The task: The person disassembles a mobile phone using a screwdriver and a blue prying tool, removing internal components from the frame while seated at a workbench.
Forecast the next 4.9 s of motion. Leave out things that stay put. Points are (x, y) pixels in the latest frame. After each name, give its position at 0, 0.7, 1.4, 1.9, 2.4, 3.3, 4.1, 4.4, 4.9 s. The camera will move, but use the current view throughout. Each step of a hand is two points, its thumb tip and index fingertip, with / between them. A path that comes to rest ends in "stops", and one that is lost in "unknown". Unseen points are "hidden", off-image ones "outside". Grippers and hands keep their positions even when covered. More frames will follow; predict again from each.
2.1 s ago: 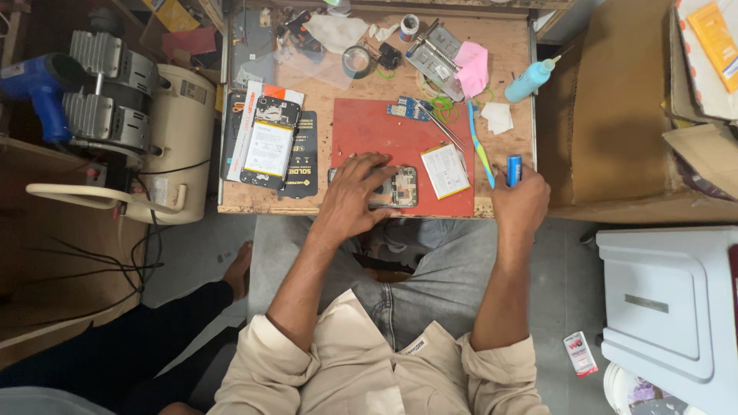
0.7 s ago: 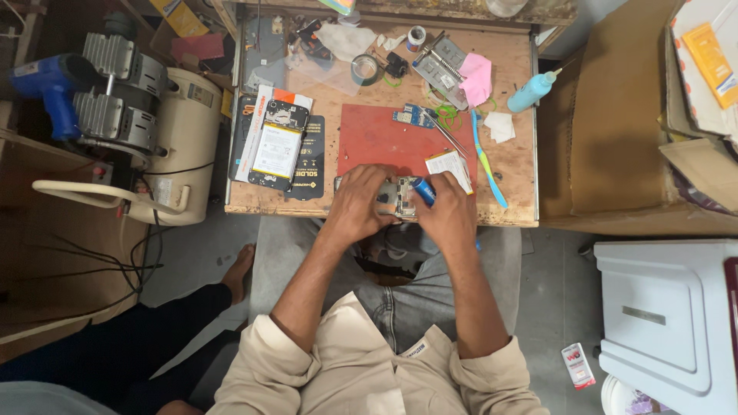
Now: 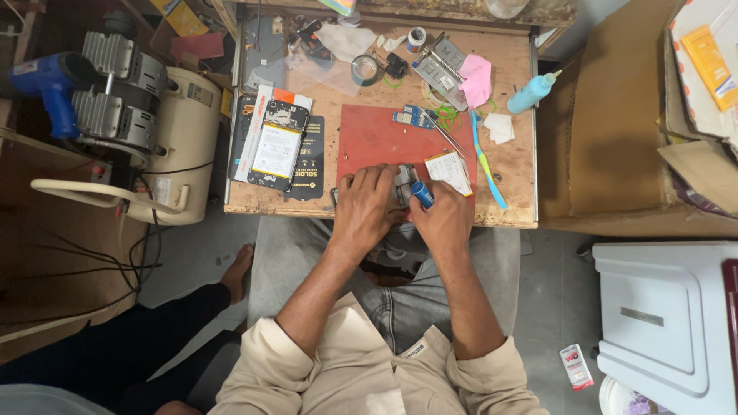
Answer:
grey phone frame: (378, 189) (386, 185) (395, 179) (358, 185) (362, 185) (362, 187) (351, 192) (353, 191) (362, 186)
slim metallic blue electric screwdriver: (422, 194) (522, 180) (505, 178) (511, 167) stops
left hand: (404, 216)/(396, 169) (405, 207)/(388, 166) (409, 202)/(383, 158) (320, 165)/(371, 150) (334, 157)/(375, 151) (335, 156)/(378, 152) (320, 165)/(359, 156) (324, 163)/(363, 155) (332, 155)/(375, 151)
right hand: (413, 196)/(426, 192) (514, 172)/(521, 175) (495, 179)/(522, 142) (483, 155)/(487, 129) (460, 156)/(464, 144) (423, 180)/(409, 198) (427, 176)/(436, 188) (530, 164)/(553, 145) (459, 164)/(468, 149)

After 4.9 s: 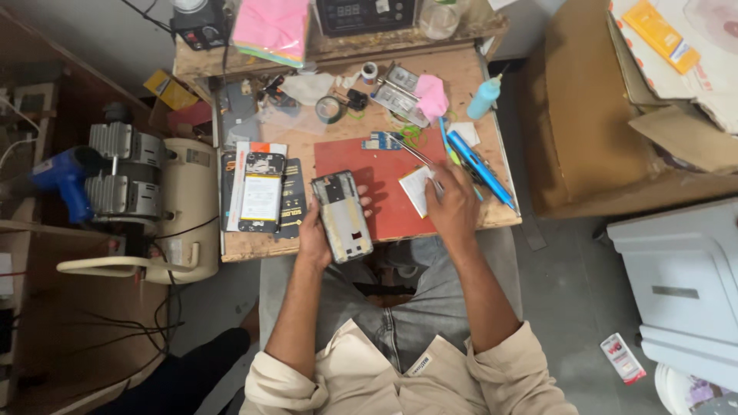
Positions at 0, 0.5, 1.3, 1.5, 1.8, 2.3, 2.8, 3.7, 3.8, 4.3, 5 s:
grey phone frame: (343, 216) (343, 213) (339, 210) (339, 211) (337, 211) (328, 207) stops
metal tweezers: (413, 151) (411, 150) (420, 159) (428, 162) (402, 195) (373, 216) (365, 244) (358, 254) stops
left hand: (308, 192)/(349, 181) (313, 189)/(350, 179) (306, 189)/(347, 177) (305, 189)/(347, 176) (302, 190)/(348, 177) (290, 194)/(328, 174) (298, 195)/(328, 175) (287, 196)/(326, 176) (287, 196)/(325, 176) (283, 198)/(318, 174) (286, 202)/(316, 175)
right hand: (428, 180)/(433, 164) (430, 166)/(438, 163) (444, 168)/(445, 161) (444, 172)/(443, 163) (403, 190)/(408, 170) (382, 222)/(377, 211) (374, 249)/(368, 239) (364, 257)/(361, 247) (362, 259)/(360, 248) (360, 261)/(360, 253) (370, 257)/(366, 255)

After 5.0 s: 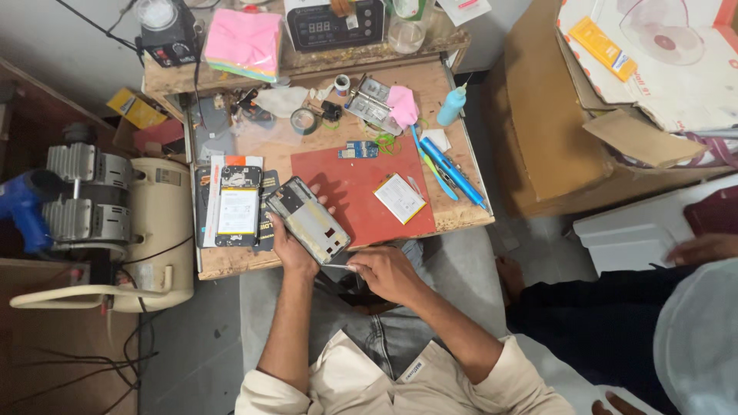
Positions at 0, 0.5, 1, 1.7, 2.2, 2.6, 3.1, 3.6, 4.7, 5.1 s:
left hand: (268, 213)/(298, 187) (268, 213)/(300, 187) (273, 211)/(308, 189) (265, 215)/(296, 186) (258, 221)/(286, 186) (260, 223)/(284, 189) (259, 224)/(280, 190) (263, 224)/(282, 192) (264, 224)/(287, 193) (266, 225)/(290, 195)
right hand: (354, 266)/(351, 264) (347, 270)/(348, 264) (342, 272)/(344, 266) (343, 272)/(341, 269) (341, 270)/(339, 266) (341, 270)/(341, 266) (343, 268)/(339, 259) (344, 272)/(336, 260) stops

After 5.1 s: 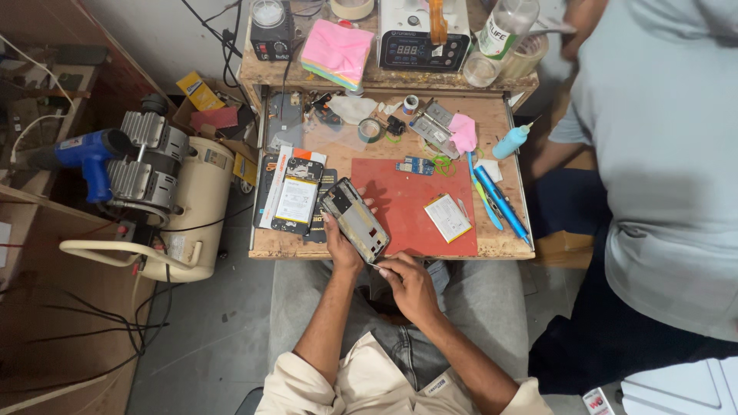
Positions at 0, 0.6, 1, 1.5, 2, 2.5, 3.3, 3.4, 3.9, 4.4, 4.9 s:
grey phone frame: (355, 220) (356, 220) (357, 220) (357, 220) (358, 219) (359, 219) (356, 220) (357, 220) (356, 218) (348, 211) (329, 212)
metal tweezers: (383, 269) (385, 267) (383, 268) (385, 269) (392, 263) (420, 245) (407, 210) stops
chunky blue rotary tool: hidden hidden (489, 242) (489, 242) (489, 242) (489, 242) (489, 242) (474, 191) (519, 157) (421, 245) (398, 272)
left hand: (323, 213)/(347, 191) (323, 214)/(350, 191) (322, 213)/(351, 189) (322, 211)/(350, 188) (322, 211)/(352, 189) (325, 210)/(356, 190) (322, 210)/(353, 189) (321, 209)/(353, 188) (319, 206)/(353, 186) (307, 206)/(347, 180) (282, 217)/(320, 177)
right hand: (382, 272)/(379, 263) (384, 270)/(384, 265) (381, 271)/(380, 266) (381, 270)/(378, 267) (389, 262)/(387, 259) (417, 243)/(415, 238) (427, 205)/(420, 182) (443, 201)/(444, 175) (513, 173)/(545, 144) (437, 270)/(431, 244) (406, 288)/(401, 276)

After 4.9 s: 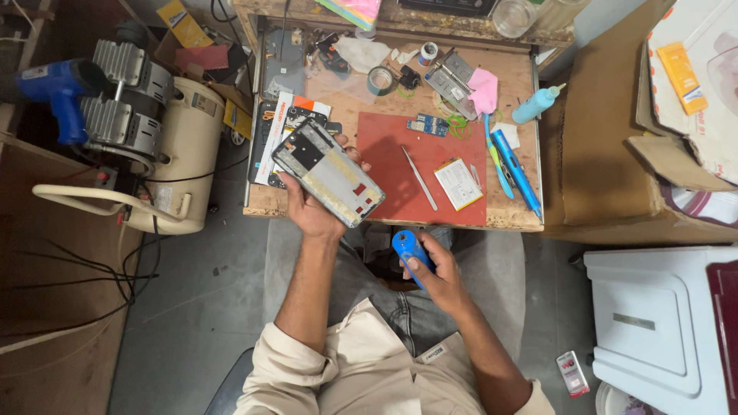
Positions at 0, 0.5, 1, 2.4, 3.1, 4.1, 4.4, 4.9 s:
grey phone frame: (330, 173) (367, 183) (374, 176) (402, 154) (395, 163) (392, 165) stops
chunky blue rotary tool: (412, 256) (380, 275) (302, 336) (210, 392) hidden (207, 367) outside outside
left hand: (276, 176)/(320, 132) (329, 164)/(373, 149) (340, 157)/(380, 145) (377, 128)/(404, 118) (376, 142)/(405, 134) (363, 140)/(398, 135) stops
right hand: (408, 259)/(404, 245) (423, 246)/(416, 226) (406, 252)/(397, 232) (382, 255)/(372, 237) (282, 252)/(270, 220) (423, 190)/(402, 176) (394, 211)/(375, 192) (393, 208)/(376, 192)

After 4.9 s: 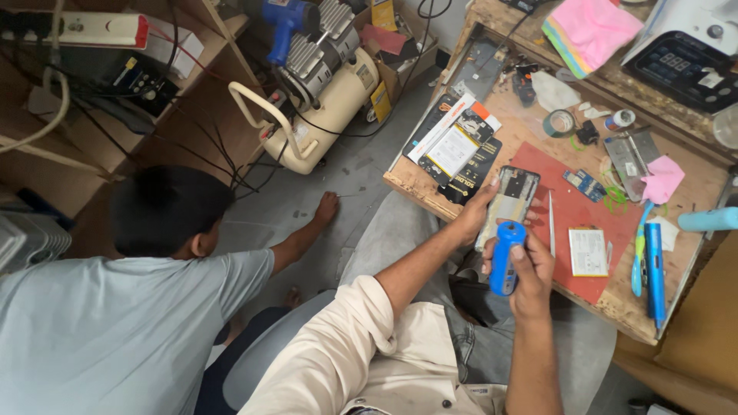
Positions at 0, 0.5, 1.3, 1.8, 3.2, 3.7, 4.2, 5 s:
grey phone frame: (509, 207) (493, 212) (509, 204) stops
chunky blue rotary tool: (506, 257) (518, 259) (519, 262) (509, 257) (498, 242) (502, 246) (522, 256) (519, 258)
thin metal rod bit: hidden hidden hidden (172, 275) (172, 275) (243, 321) (593, 252) (579, 258)
left hand: (494, 178)/(529, 189) (502, 195)/(511, 192) (519, 218)/(526, 215) (511, 219)/(511, 216) (513, 218)/(521, 226) (518, 230)/(524, 232) (532, 269)/(537, 245) (532, 277)/(536, 245)
right hand: (516, 247)/(499, 225) (527, 250)/(513, 228) (532, 252)/(512, 235) (515, 247)/(505, 233) (275, 325)/(263, 273) (275, 326)/(263, 306) (566, 246)/(569, 240) (552, 255)/(553, 248)

